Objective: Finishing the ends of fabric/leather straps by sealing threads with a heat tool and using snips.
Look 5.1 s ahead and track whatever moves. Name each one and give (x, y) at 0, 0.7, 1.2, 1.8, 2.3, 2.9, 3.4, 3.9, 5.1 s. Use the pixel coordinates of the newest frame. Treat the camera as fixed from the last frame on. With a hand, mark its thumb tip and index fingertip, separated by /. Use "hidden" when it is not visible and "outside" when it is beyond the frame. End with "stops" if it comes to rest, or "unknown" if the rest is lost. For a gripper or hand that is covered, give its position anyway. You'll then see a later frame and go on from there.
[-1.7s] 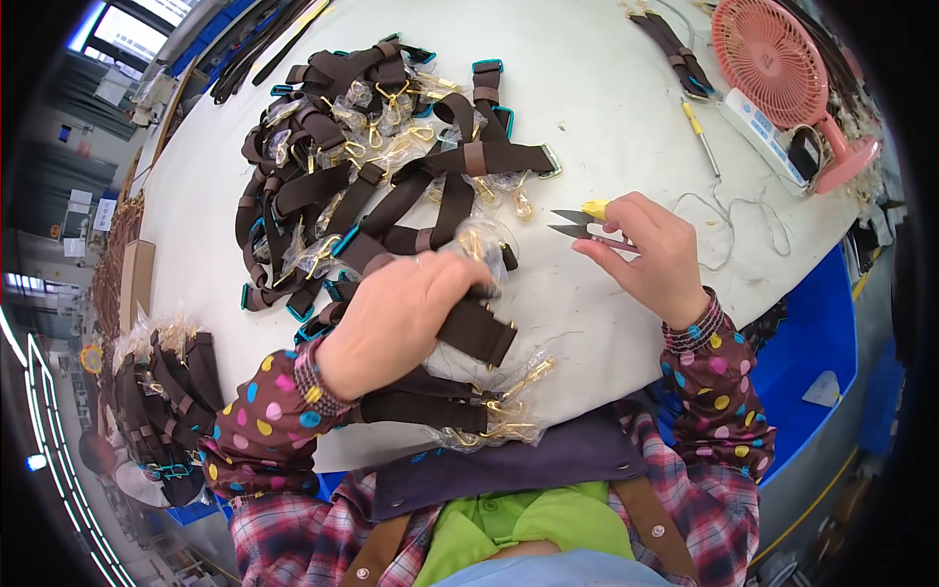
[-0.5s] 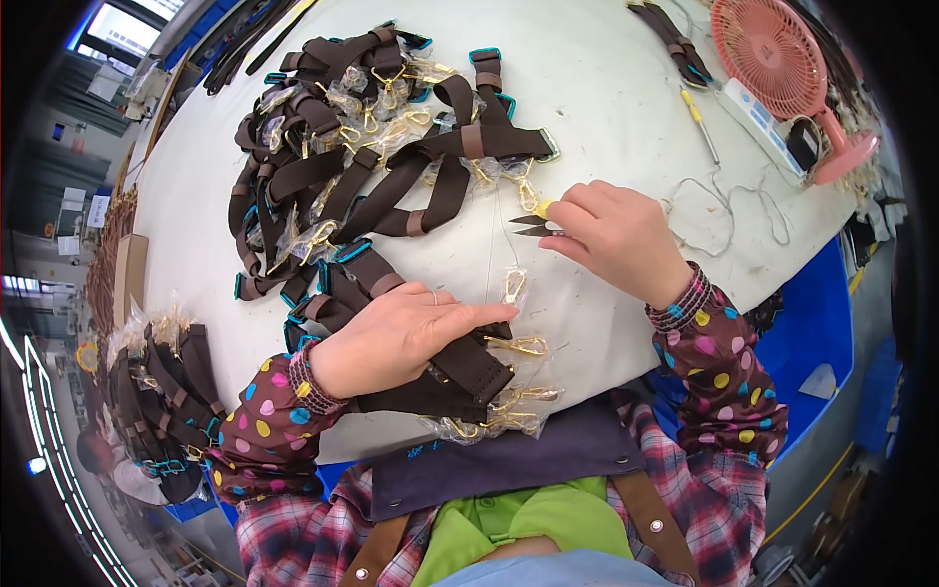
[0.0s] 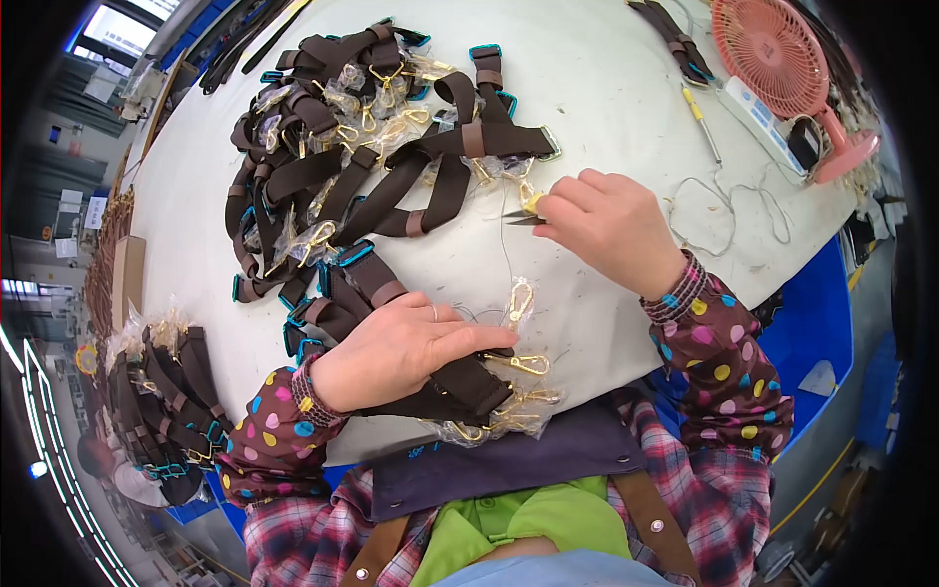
thread snips: (527, 219) (516, 245) (562, 204) (560, 202) (560, 204) (449, 198) (399, 216) (300, 304) (281, 245)
brown strap with gold clasps: (418, 330) (400, 333) (194, 305) (372, 368) stops
brown strap with gold clasps: (471, 139) (471, 139) (471, 139) (471, 139) (384, 182) (283, 299) (275, 360) (284, 364) (210, 296)
left hand: (427, 352)/(507, 331) (419, 371)/(492, 360) (179, 353)/(105, 333) (335, 290)/(372, 250) (332, 249)/(339, 235) (204, 254)/(210, 236) (201, 315)/(212, 278) (203, 302)/(210, 291) (215, 284)/(219, 275)
right hand: (549, 234)/(557, 223) (538, 257)/(545, 242) (559, 217)/(576, 196) (560, 214)/(578, 193) (559, 218)/(573, 194) (453, 220)/(452, 174) (390, 235)/(395, 186) (319, 312)/(316, 291) (283, 262)/(292, 226)

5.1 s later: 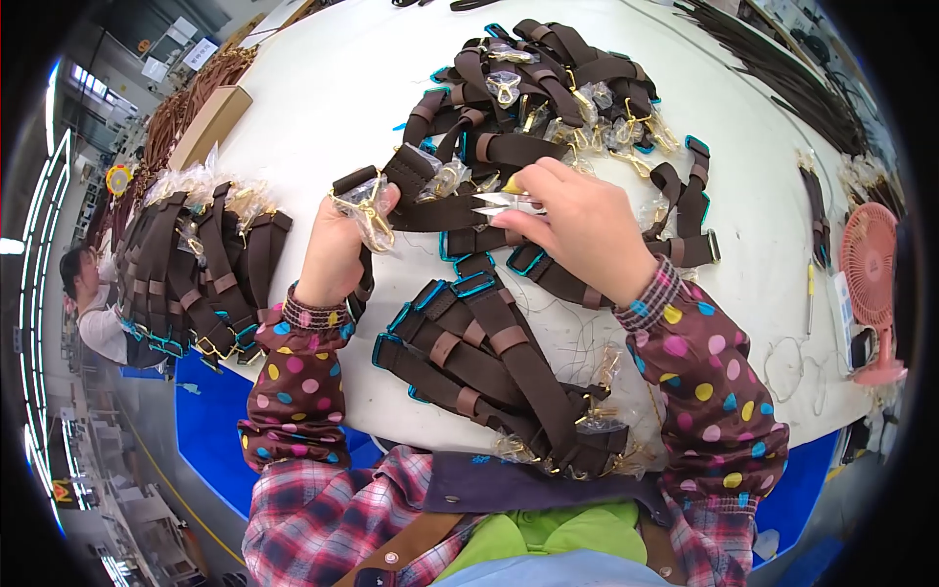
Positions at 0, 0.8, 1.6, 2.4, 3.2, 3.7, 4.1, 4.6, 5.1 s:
thread snips: (508, 204) (461, 195) (521, 201) (388, 206) (542, 198) (569, 195) (428, 202) (401, 221) (556, 209)
brown strap with gold clasps: (374, 198) (377, 198) (246, 179) (276, 225) (372, 149) (280, 160) (312, 176) (304, 188) (409, 187)
left hand: (391, 191)/(395, 183) (395, 197)/(397, 191) (221, 160)/(253, 172) (248, 200)/(299, 205) (361, 164)/(358, 143) (291, 169)/(256, 131) (345, 181)/(298, 162) (342, 198)/(291, 166) (403, 195)/(435, 179)
right hand: (501, 221)/(531, 195) (455, 210)/(480, 190) (497, 213)/(524, 190) (394, 213)/(415, 192) (525, 207)/(550, 187) (541, 209)/(567, 181) (428, 225)/(452, 196) (406, 234)/(428, 210) (546, 222)/(574, 201)

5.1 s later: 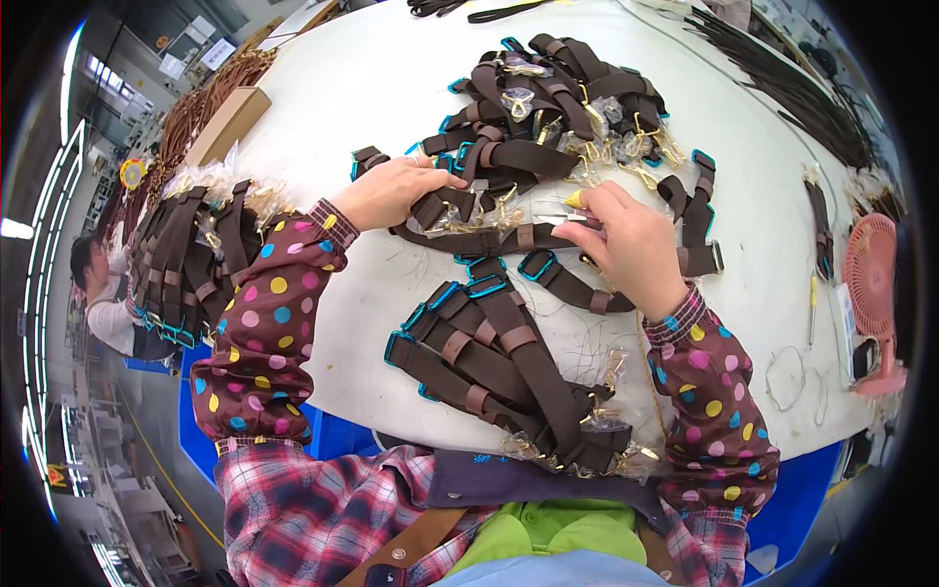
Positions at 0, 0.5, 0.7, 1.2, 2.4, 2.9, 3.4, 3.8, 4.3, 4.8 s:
thread snips: (569, 216) (589, 214) (588, 215) (547, 209) (695, 269) (665, 232) (705, 238) (630, 201) (711, 238) (689, 261)
brown strap with gold clasps: (428, 191) (438, 167) (376, 146) (381, 116) (508, 390) stops
brown strap with gold clasps: (491, 242) (491, 242) (491, 242) (491, 242) (491, 242) (544, 226) (540, 227) (528, 225) (544, 226) (595, 194)
left hand: (422, 198)/(454, 184) (406, 173)/(421, 156) (382, 157)/(370, 116) (381, 130)/(357, 56) (512, 343)/(551, 279) (524, 152)/(515, 167) (525, 172)/(538, 157) (534, 187)/(544, 164) (551, 176)/(579, 157) (619, 193)/(610, 186)
right hand: (560, 227)/(586, 208) (574, 227)/(602, 209) (571, 223)/(598, 205) (537, 222)/(565, 196) (680, 283)/(706, 262) (671, 236)/(676, 220) (680, 250)/(706, 215) (620, 214)/(651, 205) (689, 250)/(716, 228) (690, 271)/(701, 253)

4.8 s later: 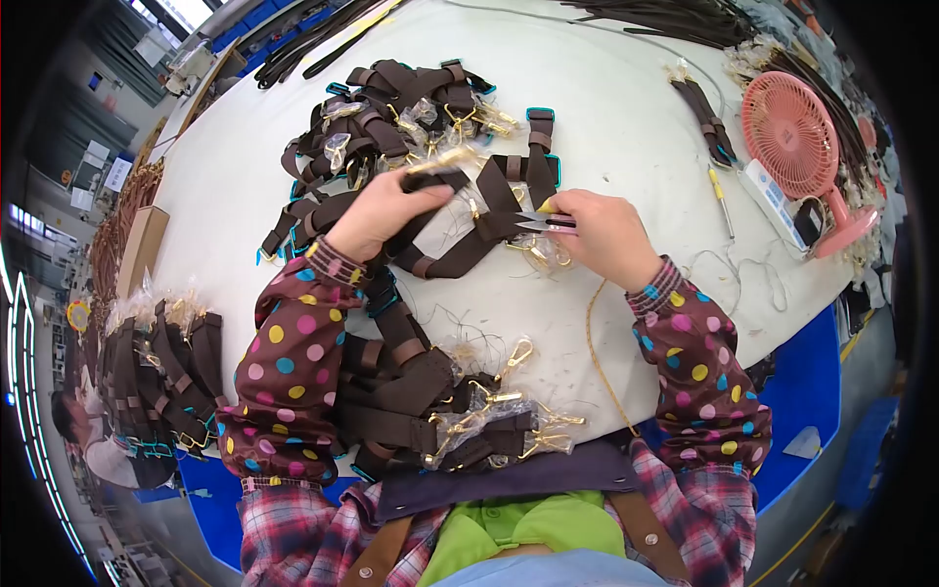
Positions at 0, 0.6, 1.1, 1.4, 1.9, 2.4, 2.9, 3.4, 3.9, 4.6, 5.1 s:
thread snips: (546, 222) (541, 194) (469, 195) (560, 188) (538, 225) (636, 253) (529, 258) (519, 231) (496, 224) (504, 227) (513, 233)
brown strap with gold clasps: (414, 205) (365, 235) (349, 221) (405, 173) (420, 214) (406, 238) (414, 249) (422, 259) stops
brown strap with gold clasps: (491, 227) (508, 183) (480, 165) (480, 165) (518, 196) (577, 227) (661, 285) hidden hidden hidden hidden
left hand: (442, 192)/(439, 188) (375, 192)/(383, 199) (374, 212)/(391, 198) (429, 182)/(440, 164) (434, 209)/(445, 193) (429, 249)/(433, 227) unknown
right hand: (550, 231)/(556, 208) (523, 213)/(547, 175) (472, 205)/(496, 189) (547, 200)/(574, 182) (523, 238)/(544, 202) (619, 265)/(629, 222) (530, 273)/(545, 242) (517, 248)/(536, 221) (498, 237)/(517, 219) (498, 234)/(516, 222) (502, 238)/(525, 226)

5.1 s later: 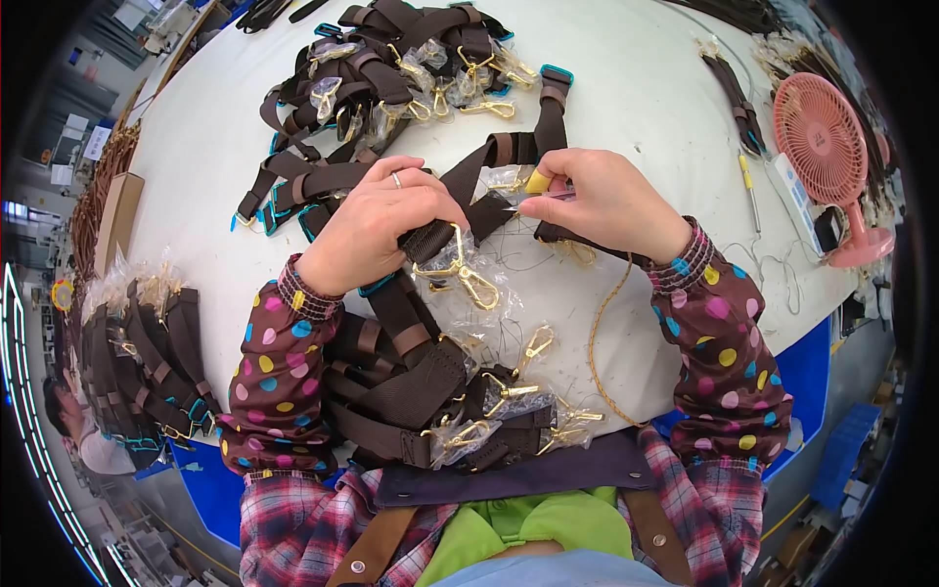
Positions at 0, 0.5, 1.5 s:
thread snips: (536, 201) (554, 213) (540, 202)
brown strap with gold clasps: (426, 239) (424, 241) (403, 208)
right hand: (524, 207)/(548, 194) (543, 229)/(561, 201) (534, 225)/(556, 198)

